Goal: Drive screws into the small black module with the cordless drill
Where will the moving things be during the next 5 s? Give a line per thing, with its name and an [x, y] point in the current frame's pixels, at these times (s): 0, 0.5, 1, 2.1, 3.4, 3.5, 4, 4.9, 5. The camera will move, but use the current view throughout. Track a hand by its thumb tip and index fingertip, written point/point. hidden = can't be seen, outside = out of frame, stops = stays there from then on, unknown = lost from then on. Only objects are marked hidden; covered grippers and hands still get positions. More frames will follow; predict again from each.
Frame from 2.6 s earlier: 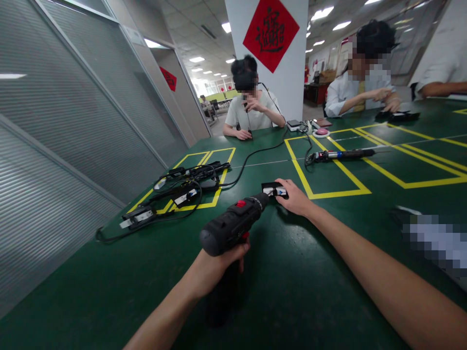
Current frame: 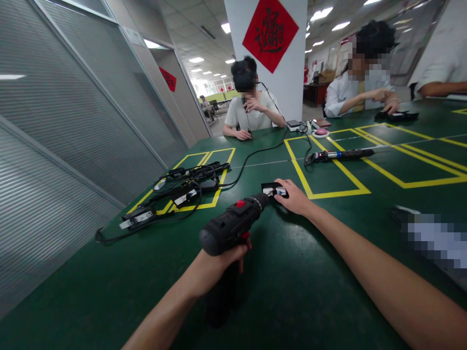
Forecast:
black and red cordless drill: [229, 235] [229, 235] [229, 235] [229, 236] [231, 246] [230, 247] [223, 247] stops
left hand: [247, 247]/[250, 244] [248, 246]/[250, 245] [248, 246]/[248, 246] [247, 246]/[249, 245] [246, 264]/[252, 254] [246, 263]/[252, 253] [234, 260]/[247, 250] stops

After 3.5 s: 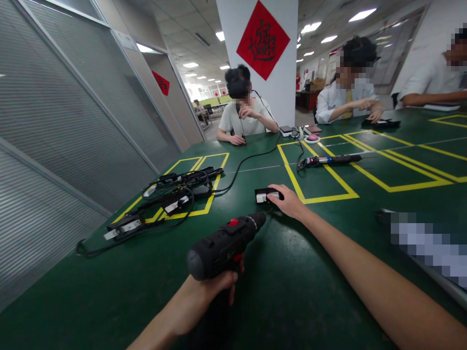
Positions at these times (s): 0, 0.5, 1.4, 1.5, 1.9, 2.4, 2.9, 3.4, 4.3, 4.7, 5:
black and red cordless drill: [222, 257] [215, 257] [214, 261] [213, 259] [213, 251] [220, 248] [219, 247] [217, 250] [217, 247] [214, 248] [213, 249]
left hand: [238, 273]/[244, 262] [225, 270]/[239, 259] [225, 275]/[239, 262] [224, 272]/[237, 260] [226, 262]/[236, 254] [231, 258]/[241, 252] [231, 258]/[240, 251] [229, 260]/[239, 250] [228, 256]/[238, 249] stops

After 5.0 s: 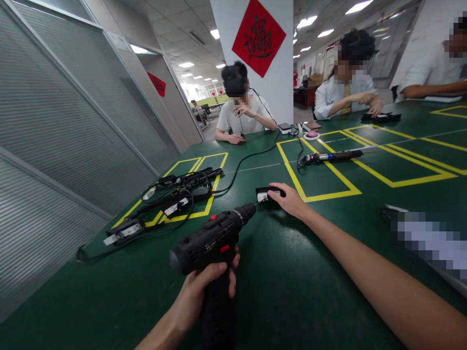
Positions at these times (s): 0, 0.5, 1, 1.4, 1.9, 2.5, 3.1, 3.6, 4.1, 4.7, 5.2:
black and red cordless drill: [214, 253] [212, 254] [212, 257] [212, 257] [212, 258] [213, 257] [213, 257] [230, 289] [294, 286] [297, 277] [297, 277]
left hand: [227, 262]/[237, 251] [226, 263]/[236, 252] [225, 268]/[235, 255] [225, 268]/[237, 256] [224, 268]/[236, 256] [225, 268]/[236, 256] [224, 268]/[236, 258] [240, 308]/[244, 277] [287, 302]/[290, 270] [271, 211]/[269, 195] [270, 204]/[270, 195]
right hand: [271, 193]/[269, 185] [272, 196]/[268, 188] [269, 198]/[265, 197] [274, 199]/[270, 200] [272, 203]/[270, 204] [272, 203]/[273, 203] [271, 203]/[264, 196] [298, 178]/[296, 170] [286, 182]/[285, 178] [277, 188]/[274, 183] [273, 191]/[272, 183]

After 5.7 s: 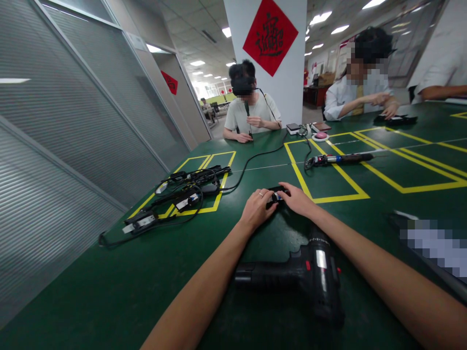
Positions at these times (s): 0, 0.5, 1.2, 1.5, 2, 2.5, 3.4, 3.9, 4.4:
small black module housing: [274, 195] [273, 194] [272, 195] [273, 196] [273, 195] [273, 196] [251, 203] [192, 240] [106, 293]
white plastic module insert: [276, 197] [273, 196] [272, 198] [272, 198] [272, 197] [273, 198] [279, 185] [275, 194] [272, 194]
right hand: [279, 192]/[278, 183] [280, 192]/[279, 184] [279, 192]/[278, 184] [280, 192]/[279, 183] [279, 194]/[279, 183] [281, 200]/[276, 194] [286, 184]/[285, 183] [282, 192]/[279, 190] [278, 193]/[276, 190]

